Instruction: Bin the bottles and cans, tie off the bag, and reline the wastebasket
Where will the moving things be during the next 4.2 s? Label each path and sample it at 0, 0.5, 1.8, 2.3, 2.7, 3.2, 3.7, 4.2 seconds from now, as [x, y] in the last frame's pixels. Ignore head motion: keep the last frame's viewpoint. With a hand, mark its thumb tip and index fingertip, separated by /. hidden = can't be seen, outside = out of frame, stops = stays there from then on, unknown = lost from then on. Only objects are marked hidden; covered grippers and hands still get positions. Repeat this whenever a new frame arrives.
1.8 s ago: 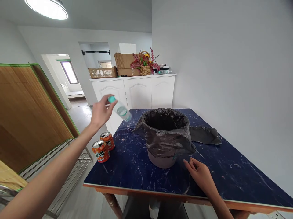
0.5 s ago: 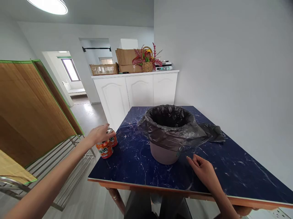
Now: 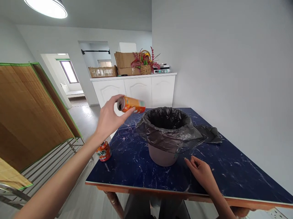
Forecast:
orange soda can: [131, 105] [175, 125] stops
left hand: [133, 109]/[125, 97] [138, 122]/[135, 112] [163, 114]/[162, 99] [129, 143]/[126, 137] [126, 154]/[126, 146] stops

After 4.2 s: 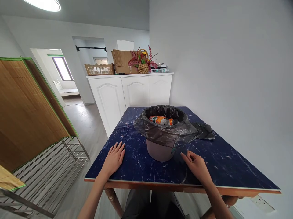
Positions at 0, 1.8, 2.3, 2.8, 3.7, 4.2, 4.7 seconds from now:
filled black trash bag: [164, 129] [163, 107] [162, 103] [162, 94] [144, 48] [108, 112] [129, 140]
left hand: [124, 152]/[125, 144] [135, 83]/[128, 86] [136, 79]/[131, 81] [134, 57]/[128, 63] unknown
right hand: [182, 153]/[192, 162] [193, 88]/[195, 89] [188, 87]/[189, 85] [190, 70]/[191, 69] outside [168, 33]/[177, 38] [155, 83]/[170, 95]

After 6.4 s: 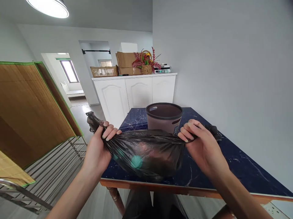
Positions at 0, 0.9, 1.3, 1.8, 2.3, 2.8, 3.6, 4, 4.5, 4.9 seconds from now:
filled black trash bag: [146, 155] [144, 156] [143, 153] [147, 157] [148, 165] [148, 173] [148, 175] [151, 172] [151, 176] [151, 176]
left hand: [108, 123]/[105, 126] [108, 123]/[104, 126] [104, 125]/[99, 128] [115, 124]/[112, 130] [139, 140]/[137, 150] [144, 159]/[145, 166] [152, 156]/[154, 162] [145, 144]/[141, 157] [151, 131]/[157, 135] [152, 127]/[159, 130]

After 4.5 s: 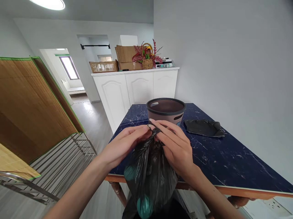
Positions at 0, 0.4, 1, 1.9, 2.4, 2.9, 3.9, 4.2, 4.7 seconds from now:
filled black trash bag: [150, 173] [150, 173] [149, 166] [150, 163] [164, 161] [252, 143] [236, 142] [231, 143] [231, 143]
left hand: [151, 127]/[157, 131] [152, 122]/[159, 126] [133, 127]/[133, 125] [124, 128]/[125, 121] [124, 128]/[132, 127] [131, 144]/[133, 148] [135, 149]/[137, 153] [137, 147]/[138, 152] [139, 138]/[140, 143]
right hand: [162, 136]/[147, 134] [160, 137]/[147, 132] [180, 157]/[164, 153] [152, 150]/[141, 143] [176, 142]/[171, 144] [265, 122]/[262, 119] [213, 146]/[210, 138] [180, 150]/[182, 137] [164, 140]/[173, 124]

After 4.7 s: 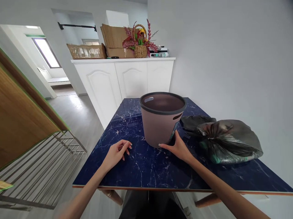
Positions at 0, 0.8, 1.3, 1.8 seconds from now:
mauve plastic wastebasket: [162, 120] [150, 108] stops
left hand: [132, 143]/[132, 147] [134, 120]/[134, 125] stops
right hand: [161, 143]/[170, 123] [164, 131]/[162, 119] [174, 125]/[181, 123] [174, 123]/[179, 117]

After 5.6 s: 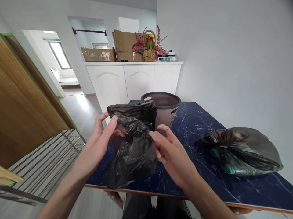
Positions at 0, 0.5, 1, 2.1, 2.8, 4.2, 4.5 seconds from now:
spare black trash bag: [132, 141] [145, 143] [142, 145] [147, 156] [196, 131] [159, 105] [164, 85]
left hand: [115, 119]/[115, 116] [145, 176]/[135, 147] [119, 139]/[118, 151] unknown
right hand: [151, 131]/[156, 129] [171, 121]/[175, 120] [185, 127]/[183, 136] [236, 119]/[233, 98] outside/[271, 52] [172, 120]/[169, 113] [169, 96]/[168, 81]

